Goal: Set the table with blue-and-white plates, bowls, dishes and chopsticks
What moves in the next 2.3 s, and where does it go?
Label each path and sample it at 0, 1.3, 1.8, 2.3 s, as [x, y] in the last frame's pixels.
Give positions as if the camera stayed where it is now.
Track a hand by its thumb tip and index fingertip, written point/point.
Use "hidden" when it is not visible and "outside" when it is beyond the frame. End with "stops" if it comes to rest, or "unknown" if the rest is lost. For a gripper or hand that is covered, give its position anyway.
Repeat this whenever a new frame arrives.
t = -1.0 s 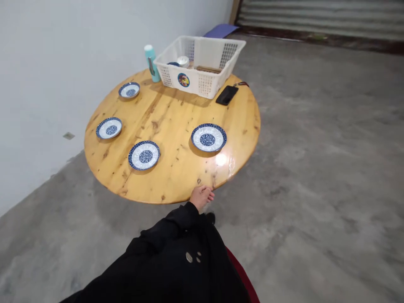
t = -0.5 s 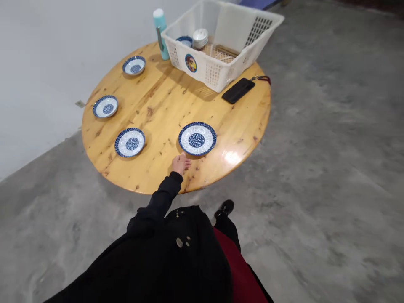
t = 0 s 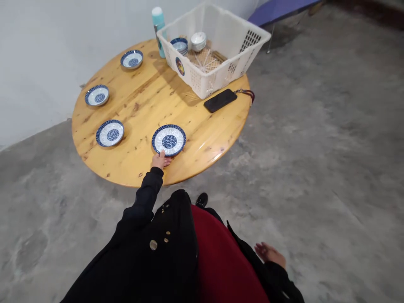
left hand: [164, 149]/[165, 154] [171, 155]/[172, 158] [113, 140]/[117, 143] [117, 144]/[121, 144]

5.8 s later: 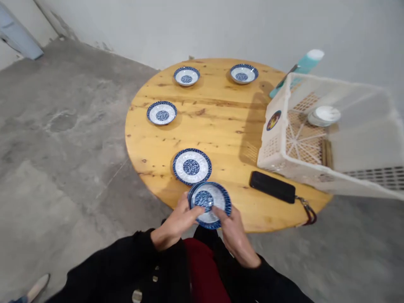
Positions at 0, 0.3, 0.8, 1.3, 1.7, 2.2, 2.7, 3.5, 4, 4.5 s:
blue-and-white bowl: [209, 204] [152, 218] [145, 173] [174, 129] [203, 107] [213, 105] [215, 100] [225, 93] [197, 158] [197, 163]
left hand: [205, 208]/[200, 194] [144, 224]/[147, 216] [139, 171]/[142, 168] [168, 124]/[171, 129] [196, 104]/[195, 106] unknown
right hand: [212, 207]/[210, 201] [157, 221]/[156, 207] [151, 174]/[150, 166] [175, 132]/[175, 129] [199, 111]/[203, 108] [209, 107]/[213, 106] [216, 99]/[218, 106] [230, 105]/[228, 103] unknown

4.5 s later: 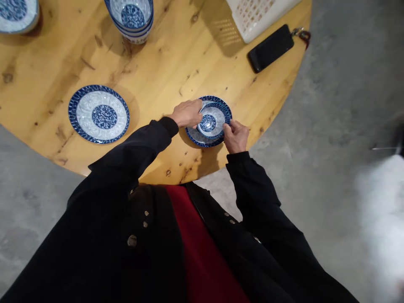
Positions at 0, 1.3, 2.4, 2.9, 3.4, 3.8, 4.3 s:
blue-and-white bowl: [213, 118] [207, 126] stops
blue-and-white bowl: [129, 12] [122, 13] [114, 82] [109, 122] [112, 120] [109, 122] [100, 121]
left hand: [198, 119]/[202, 116] [95, 12]/[98, 18] [70, 76]/[81, 69] [75, 126]/[84, 117] [79, 125]/[91, 120] [80, 125]/[89, 122] [25, 209]/[37, 197]
right hand: [225, 124]/[228, 133] [181, 44]/[182, 53] [126, 86]/[125, 92] unknown

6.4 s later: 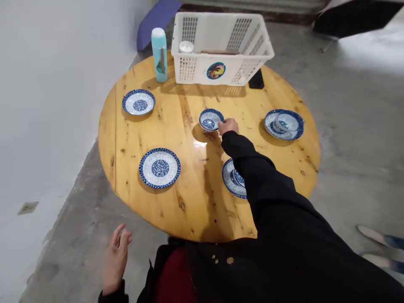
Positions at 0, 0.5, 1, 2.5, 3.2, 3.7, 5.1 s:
blue-and-white bowl: [211, 117] [213, 118] [186, 146] [164, 169] [159, 172] stops
blue-and-white bowl: hidden hidden [212, 124] [212, 124] [212, 124] [202, 128] [141, 104]
left hand: [129, 229]/[127, 225] [176, 143]/[178, 143] [168, 136]/[173, 136] [153, 163]/[158, 163] [143, 152]/[149, 152] [154, 144]/[159, 145] [133, 101]/[135, 102]

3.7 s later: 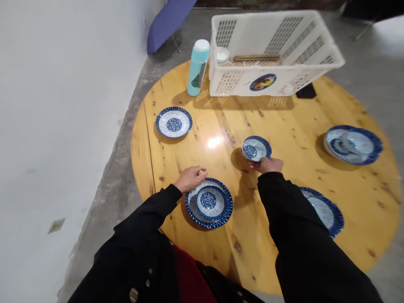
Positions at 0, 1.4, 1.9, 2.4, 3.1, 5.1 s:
blue-and-white bowl: [256, 150] [177, 121] [177, 121] [177, 121] [177, 115] [177, 115]
left hand: [206, 173]/[207, 172] [168, 117]/[170, 118] [167, 116]/[169, 119] [167, 116]/[169, 119] [114, 129]/[119, 128] [183, 127]/[184, 119]
right hand: [257, 159]/[259, 157] [184, 127]/[184, 127] [184, 127]/[183, 128] [184, 126]/[182, 127] [194, 166]/[198, 168] [220, 286]/[214, 275]

